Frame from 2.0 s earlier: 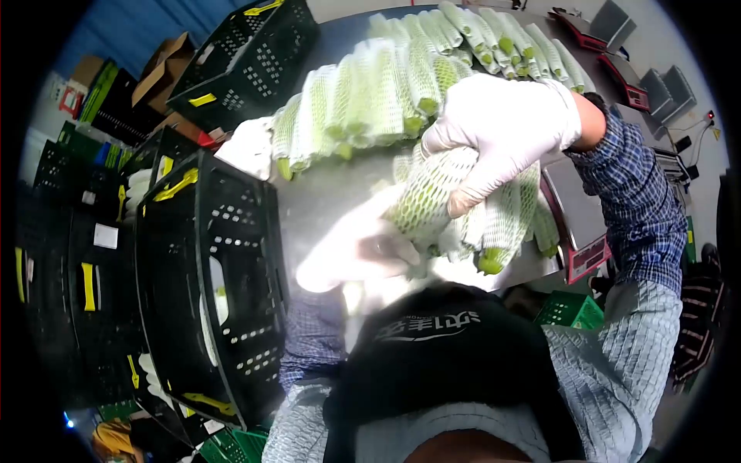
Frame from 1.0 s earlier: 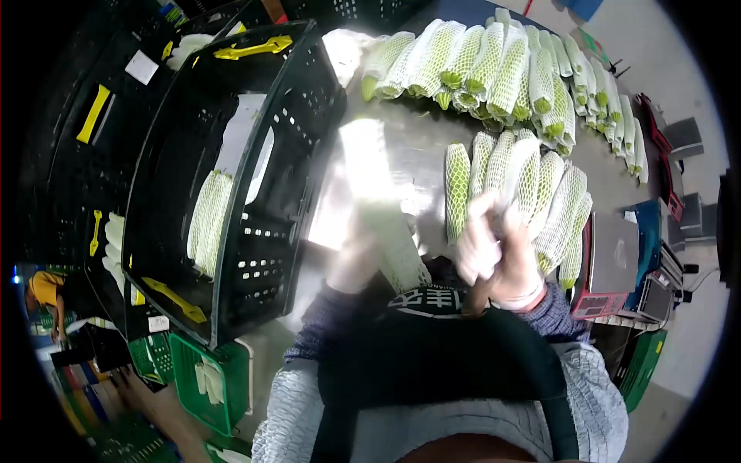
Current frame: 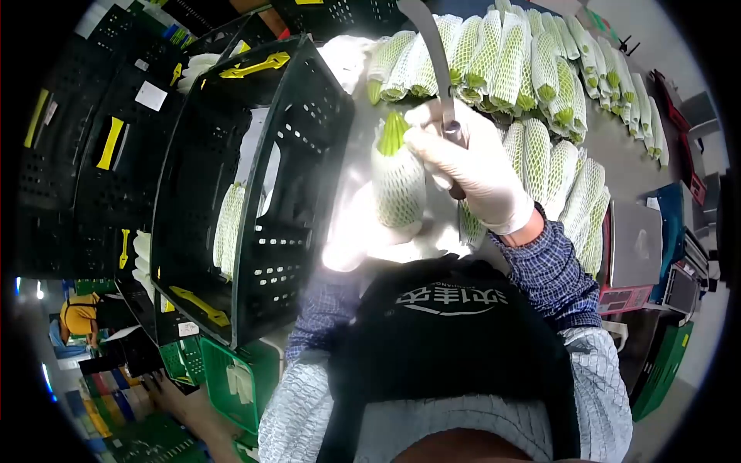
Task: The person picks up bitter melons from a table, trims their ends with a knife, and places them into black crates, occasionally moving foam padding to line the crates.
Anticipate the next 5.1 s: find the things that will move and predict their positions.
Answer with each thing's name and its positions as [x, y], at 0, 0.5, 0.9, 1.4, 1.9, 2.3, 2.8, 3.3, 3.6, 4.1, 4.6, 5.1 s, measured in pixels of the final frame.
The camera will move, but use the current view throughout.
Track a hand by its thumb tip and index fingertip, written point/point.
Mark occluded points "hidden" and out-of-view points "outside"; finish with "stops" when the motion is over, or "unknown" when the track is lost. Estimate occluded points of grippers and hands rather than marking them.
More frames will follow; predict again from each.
curved knife: [445, 93] [396, 190] [366, 288] [420, 237] [420, 235] [421, 233] [432, 247] [430, 251] [449, 227] [486, 127] [484, 119] [443, 150]
bitter melon in foam net: [397, 179] [364, 180] [362, 186] [395, 181] [406, 179] [397, 169] [354, 163] [351, 173] [359, 178] [402, 188] [417, 187] [403, 185]
left hand: [419, 225]/[413, 177] [404, 208]/[403, 182] [395, 217]/[399, 198] [393, 197]/[379, 160] [398, 189]/[402, 144] [396, 163]/[372, 129] [393, 206]/[390, 157] [391, 222]/[390, 170] [395, 226]/[393, 173] [416, 233]/[420, 192] [423, 230]/[428, 180] [405, 215]/[403, 175]
right hand: [418, 137]/[413, 125] [389, 218]/[391, 204] [395, 258]/[385, 243] [421, 229]/[404, 216] [429, 206]/[419, 187] [437, 213]/[422, 188] [439, 206]/[430, 194] [432, 208]/[426, 199] [437, 201]/[431, 191] [435, 165]/[428, 134] [440, 150]/[433, 151] [460, 157]/[448, 134]

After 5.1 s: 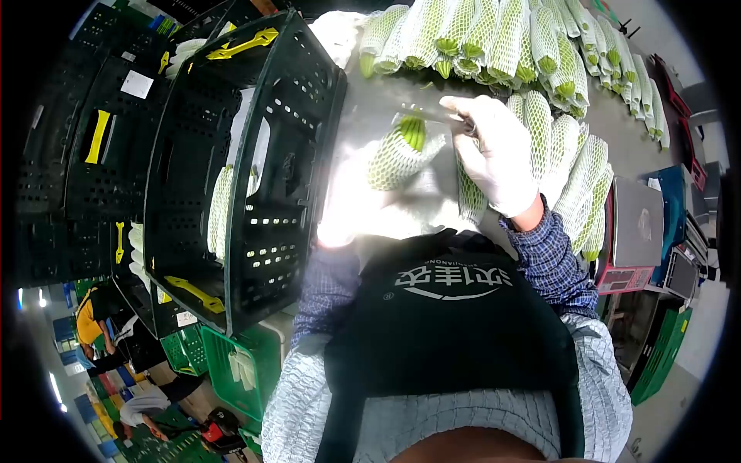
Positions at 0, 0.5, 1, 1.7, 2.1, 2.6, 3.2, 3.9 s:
curved knife: [442, 117] [419, 113] [400, 195] [366, 200] [291, 276] [287, 201] [381, 196] [382, 206]
bitter melon in foam net: [401, 156] [374, 171] [309, 304] [216, 398] hidden hidden hidden hidden
left hand: [403, 187]/[400, 145] [390, 211]/[374, 163] [360, 321]/[322, 290] [221, 394]/[213, 401] [128, 295]/[123, 284] [235, 161]/[238, 152] [286, 139]/[289, 136] [199, 152]/[213, 148]
right hand: [461, 125]/[447, 100] [459, 131]/[444, 110] [404, 200]/[388, 192] [377, 216]/[376, 211] [303, 273]/[295, 264] [310, 214]/[307, 201] [401, 213]/[401, 210] [402, 223]/[399, 214]

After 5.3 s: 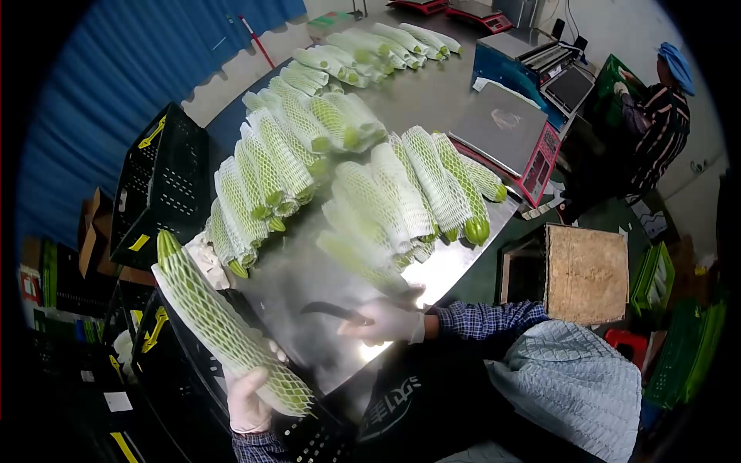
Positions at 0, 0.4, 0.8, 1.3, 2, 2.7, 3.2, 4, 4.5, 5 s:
curved knife: [338, 313] [320, 223] [225, 294] [283, 394] [280, 384] [229, 355] [265, 346] [325, 269] [328, 263] [242, 342]
bitter melon in foam net: [226, 330] [244, 315] [235, 315] [215, 305] [136, 391] outside hidden hidden hidden hidden
bitter melon in foam net: hidden hidden hidden hidden hidden hidden hidden [266, 446] outside hidden
left hand: [261, 372]/[255, 331] [287, 370]/[268, 332] [276, 365]/[252, 331] [259, 342]/[220, 323] [169, 400]/[142, 377] outside [246, 462]/[236, 458] [253, 429]/[237, 419] outside unknown
right hand: [348, 334]/[344, 333] [297, 267]/[284, 240] [216, 311]/[191, 230] [257, 353]/[221, 356] [266, 388]/[240, 388] [232, 372]/[223, 366] [261, 361]/[253, 356] [315, 290]/[306, 286] [317, 288]/[310, 286] [244, 382]/[236, 378]

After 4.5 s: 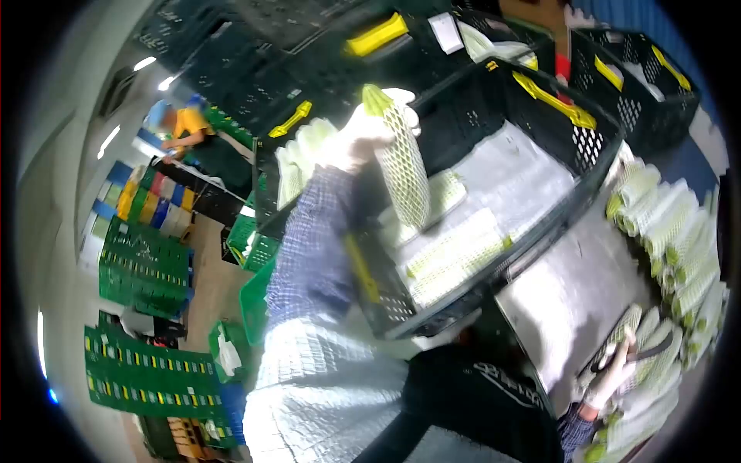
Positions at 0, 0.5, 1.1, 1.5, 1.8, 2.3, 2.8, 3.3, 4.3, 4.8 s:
curved knife: [643, 353] [659, 333] [556, 371] [683, 316] [617, 278] [423, 421] [629, 420] [579, 297] [560, 250] [661, 394]
bitter melon in foam net: [399, 160] [270, 278] [624, 257] [567, 272] [569, 295] [537, 277] [562, 307] [499, 199] [541, 261] [633, 370]
left hand: [393, 139]/[412, 101] [178, 211]/outside [631, 317]/[652, 209] [559, 325]/[590, 259] [541, 333]/[583, 282] [529, 327]/[591, 277] [529, 353]/[587, 285] [440, 155]/[481, 147] [491, 207]/[530, 198] [570, 341]/[595, 295]
right hand: [626, 337]/[626, 327] [620, 312]/[618, 295] [540, 371]/[627, 294] [651, 310]/[698, 257] [625, 276]/[658, 248] [474, 383]/[465, 370] [626, 379]/[632, 363] [600, 297]/[611, 273] [543, 309]/[554, 252] [631, 405]/[642, 372]

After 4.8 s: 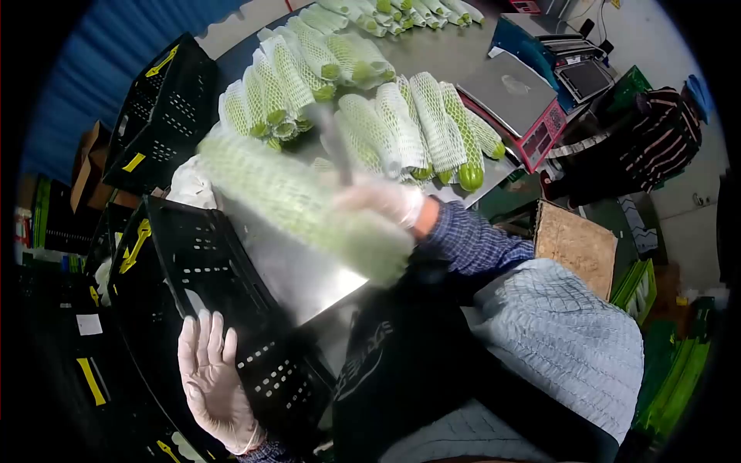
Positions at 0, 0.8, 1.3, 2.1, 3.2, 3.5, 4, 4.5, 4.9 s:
curved knife: [333, 148] [389, 166] [414, 176] hidden [403, 262] [387, 238] [184, 318] [224, 459] outside
bitter melon in foam net: [303, 208] [519, 87] [526, 89] stops
bitter melon in foam net: hidden hidden hidden hidden hidden [145, 386] [139, 394] [141, 422] [151, 415]
left hand: [183, 381]/[187, 320] [182, 336]/[186, 312] [176, 368]/[172, 366] [233, 359]/[223, 355] [224, 165]/[218, 153] [166, 388]/[162, 377] [179, 401]/[143, 394] [183, 412]/[148, 397] [183, 414]/[154, 400]
right hand: [329, 209]/[306, 194] [515, 88]/[531, 79] [427, 179]/[423, 158] [414, 203]/[401, 191] [417, 258]/[415, 238] [384, 239]/[365, 220] [175, 336]/[140, 332] [167, 422]/[149, 438] [190, 443]/[139, 437]

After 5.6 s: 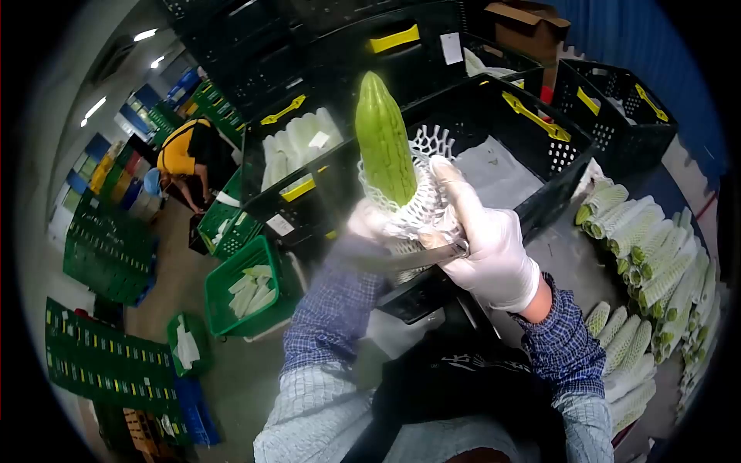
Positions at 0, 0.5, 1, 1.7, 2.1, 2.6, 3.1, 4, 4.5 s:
curved knife: [411, 259] [451, 248] [564, 137] [563, 134] [525, 154] [617, 266] [656, 399] [609, 336] [546, 304]
bitter melon in foam net: [396, 174] [384, 176] [402, 135] [448, 176] [490, 161] [581, 259] [645, 378] [639, 388] [639, 388]
left hand: [435, 200]/[445, 153] [399, 206]/[413, 155] [377, 111]/[405, 107] [427, 140]/[447, 139] [438, 134]/[483, 146] [470, 164]/[502, 171] [484, 184]/[498, 180] [500, 190]/[503, 181] [507, 210]/[511, 194]
right hand: [438, 240]/[437, 167] [436, 233]/[436, 172] [547, 161]/[547, 140] [570, 135]/[574, 120] [511, 192]/[508, 158] [591, 285]/[586, 257] [637, 393]/[646, 386] [600, 346]/[605, 334] [537, 322]/[551, 308]

